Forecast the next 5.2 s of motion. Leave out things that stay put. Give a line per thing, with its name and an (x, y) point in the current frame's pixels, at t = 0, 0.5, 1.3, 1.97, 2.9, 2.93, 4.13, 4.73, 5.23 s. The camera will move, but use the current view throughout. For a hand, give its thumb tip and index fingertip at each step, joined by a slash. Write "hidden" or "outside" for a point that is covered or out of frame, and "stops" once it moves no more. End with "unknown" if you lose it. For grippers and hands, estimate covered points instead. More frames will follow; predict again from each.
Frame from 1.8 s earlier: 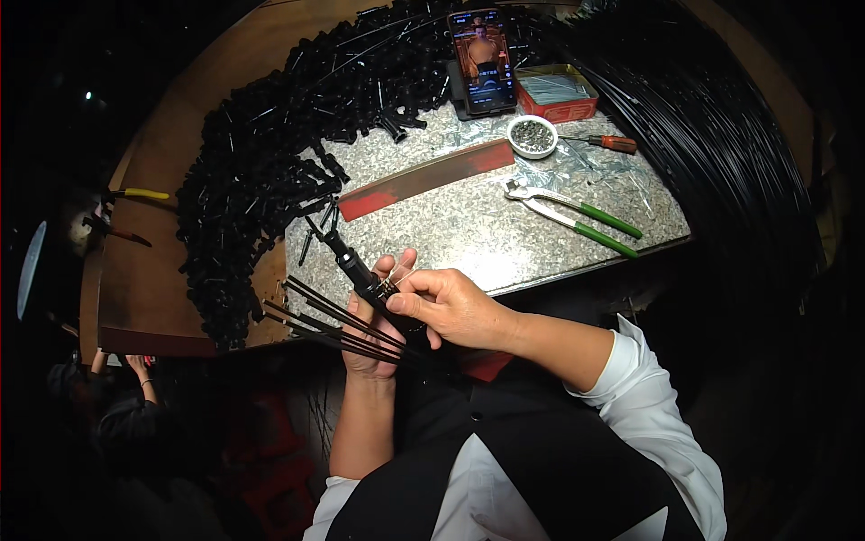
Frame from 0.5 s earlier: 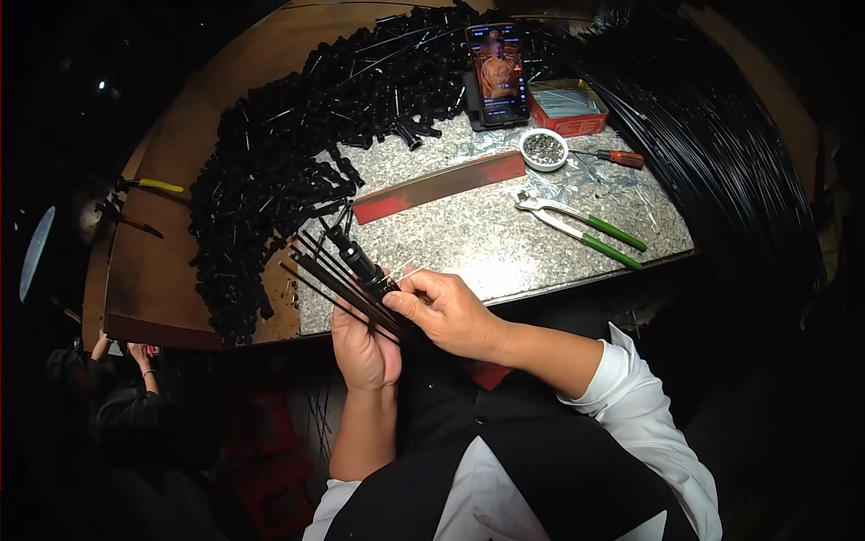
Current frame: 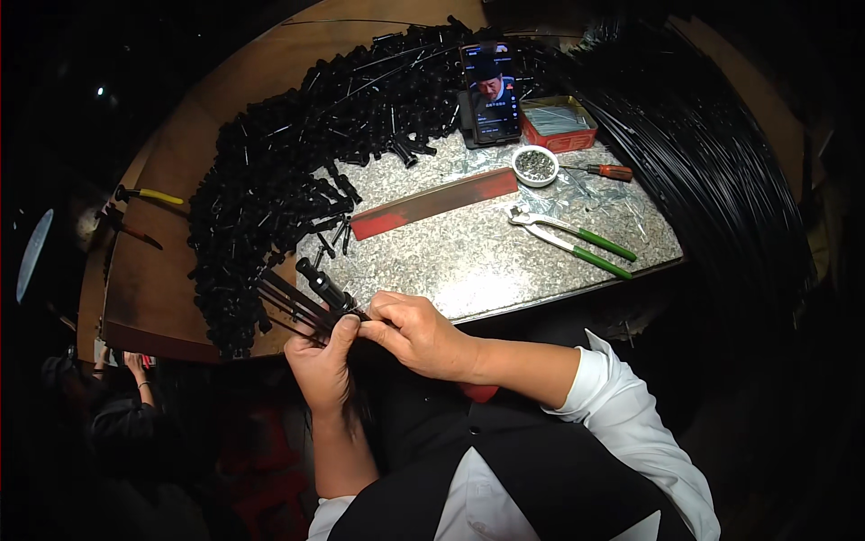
black umbrella rib bundle with runner and tie wire: (324, 308) (327, 315) (328, 313) (313, 320) (320, 335) (320, 336) (329, 343) (348, 337) (365, 342)
green-handled end-cutting pliers: (569, 239) (569, 239) (569, 239) (569, 239) (569, 239) (569, 239) (467, 287) (455, 313) (471, 377)
left hand: (351, 313)/(340, 302) (350, 319)/(338, 305) (361, 315)/(333, 298) (354, 324)/(334, 314) (368, 336)/(349, 324) (367, 337)/(350, 327) (397, 372)/(361, 336) (400, 374)/(385, 319) (422, 382)/(413, 340)
right hand: (364, 327)/(388, 328) (364, 337)/(389, 335) (360, 322)/(380, 328) (364, 336)/(377, 335) (494, 275)/(499, 251) (509, 268)/(517, 245) (491, 290)/(504, 274) (491, 312)/(491, 297) (497, 419)/(489, 385)

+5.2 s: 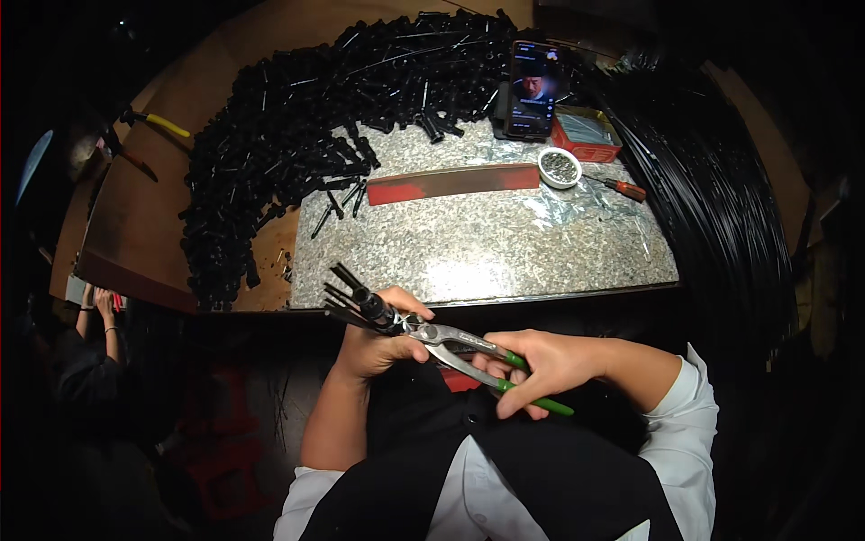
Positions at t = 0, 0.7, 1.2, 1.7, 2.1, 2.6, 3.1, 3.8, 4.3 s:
black umbrella rib bundle with runner and tie wire: (372, 310) (356, 295) (366, 287) (381, 282) (373, 287) (383, 294) (398, 303) (346, 284) (417, 298)
green-handled end-cutting pliers: (480, 360) (471, 327) (471, 331) (480, 307) (478, 314) (500, 318) (496, 324) (535, 248) (476, 269)
left hand: (428, 359)/(421, 315) (426, 347)/(407, 301) (426, 345)/(414, 299) (448, 339)/(411, 280) (439, 341)/(400, 276) (440, 365)/(409, 288) (462, 346)/(412, 301) (414, 298)/(386, 291) (456, 308)/(441, 308)
right hand: (500, 406)/(492, 371) (497, 359)/(500, 319) (501, 368)/(500, 336) (511, 333)/(497, 300) (508, 337)/(519, 316) (540, 321)/(551, 291) (537, 327)/(551, 304) (541, 307)/(555, 276) (467, 319)/(488, 283)

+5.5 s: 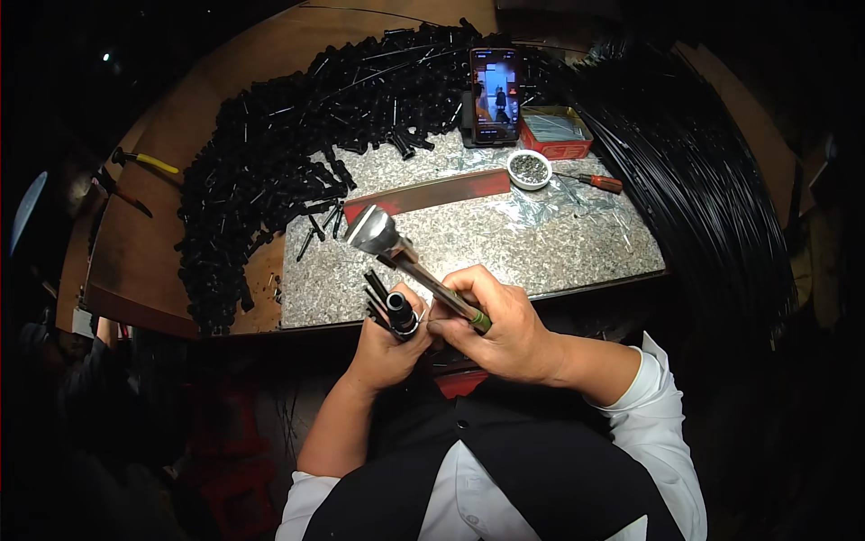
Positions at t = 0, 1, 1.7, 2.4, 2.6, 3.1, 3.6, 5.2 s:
black umbrella rib bundle with runner and tie wire: (395, 311) (352, 294) (361, 288) (378, 329) (387, 346) (380, 330) (394, 316) (350, 309)
green-handled end-cutting pliers: (426, 277) (479, 276) (476, 286) (480, 345) (493, 378) (489, 372) (480, 333) (509, 161)
left hand: (435, 320)/(418, 321) (412, 338)/(380, 295) (422, 325)/(387, 296) (416, 378)/(411, 317) (421, 391)/(427, 334) (413, 382)/(424, 324) (431, 373)/(431, 317) (401, 333)/(388, 286)
right hand: (438, 323)/(446, 293) (509, 260)/(526, 253) (522, 269)/(537, 275) (521, 362)/(530, 339) (527, 421)/(519, 403) (523, 406)/(515, 394) (529, 345)/(493, 309) (536, 178)/(538, 169)

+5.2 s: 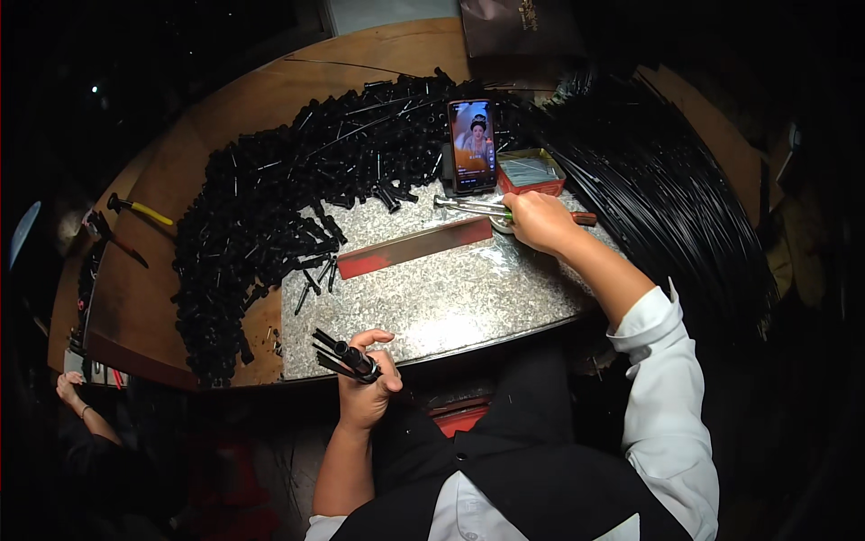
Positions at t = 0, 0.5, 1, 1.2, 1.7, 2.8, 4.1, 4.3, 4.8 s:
black umbrella rib bundle with runner and tie wire: (351, 360) (351, 359) (354, 355) (355, 353) (350, 360) (345, 367) (338, 374) (344, 376) (357, 374)
green-handled end-cutting pliers: (487, 208) (472, 212) (475, 205) (449, 216) (408, 323) (410, 340) (422, 379) stops
left hand: (402, 379)/(384, 336) (401, 378)/(384, 335) (403, 375)/(385, 332) (404, 373)/(385, 327) (390, 388)/(378, 329) (386, 393)/(372, 331) (380, 411)/(392, 360) (386, 413)/(396, 359) (416, 405)/(401, 359)
right hand: (512, 221)/(513, 212) (503, 214)/(503, 213) (507, 210)/(505, 206) (467, 243)/(468, 241) (384, 366)/(387, 362) (381, 374)/(376, 368) (479, 378)/(429, 343) (476, 371)/(429, 340) (488, 382)/(435, 344)

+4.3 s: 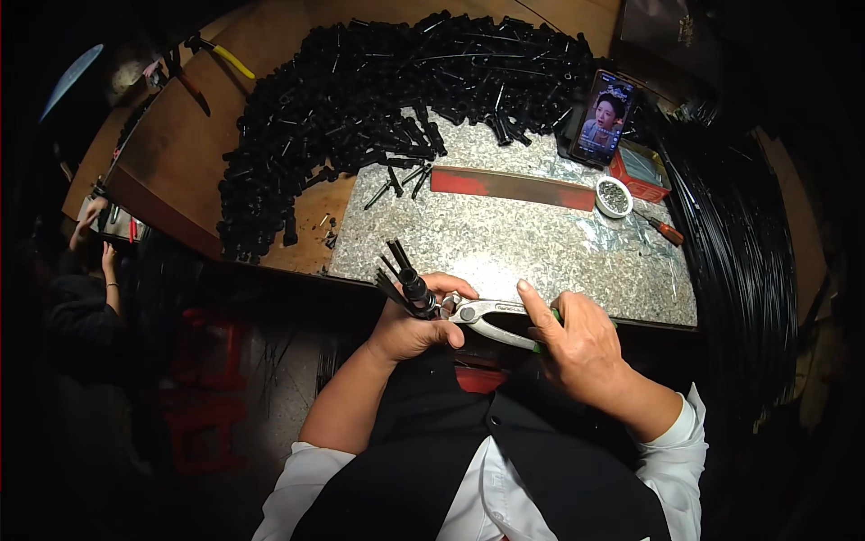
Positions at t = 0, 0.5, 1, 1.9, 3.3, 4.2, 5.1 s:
black umbrella rib bundle with runner and tie wire: (414, 291) (425, 293) (417, 304) (348, 262) (493, 306) (524, 293) (526, 267)
green-handled end-cutting pliers: (503, 323) (505, 325) (506, 338) (541, 261) (634, 282) stops
left hand: (455, 349)/(471, 292) (481, 349)/(475, 294) (467, 360)/(474, 309) (402, 255)/(386, 279) (494, 303)/(473, 233) (528, 274)/(502, 264) (507, 233)/(509, 224)
right hand: (545, 335)/(524, 286) (551, 351)/(527, 293) (559, 350)/(535, 306) (545, 296)/(556, 247) (478, 362)/(504, 350) (510, 304)/(523, 294) (511, 261)/(520, 266)

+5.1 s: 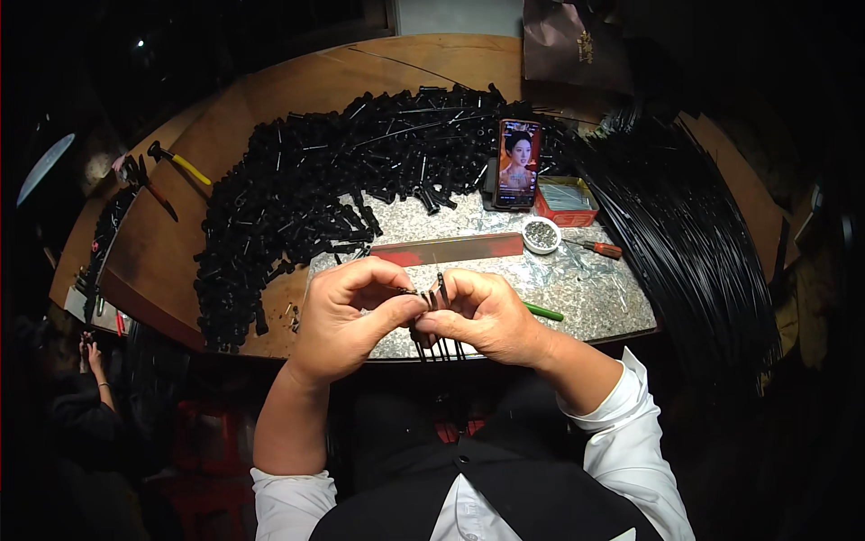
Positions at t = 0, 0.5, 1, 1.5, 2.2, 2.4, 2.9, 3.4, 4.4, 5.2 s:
black umbrella rib bundle with runner and tie wire: (435, 325) (436, 321) (458, 311) (454, 306) (455, 310) (450, 309) (448, 308) (445, 306) (435, 311) (435, 317)
small round black plastic notch cap: hidden hidden hidden hidden hidden (328, 245) (403, 249) (415, 256) (414, 267) (417, 277)
left hand: (412, 301)/(411, 295) (425, 292)/(421, 281) (245, 285)/(247, 280) (262, 304)/(259, 301) (262, 287)/(260, 276) (320, 252)/(323, 235) (405, 270)/(405, 232) (416, 281)/(420, 243) (404, 277)/(415, 253) (408, 293)/(419, 262)
right hand: (422, 323)/(434, 325) (428, 321)/(457, 308) (456, 296)/(459, 282) (448, 293)/(463, 290) (448, 300)/(465, 298) (440, 300)/(455, 296) (439, 295)/(445, 288) (433, 295)/(437, 288) (430, 296)/(425, 296) (428, 311)/(424, 316)

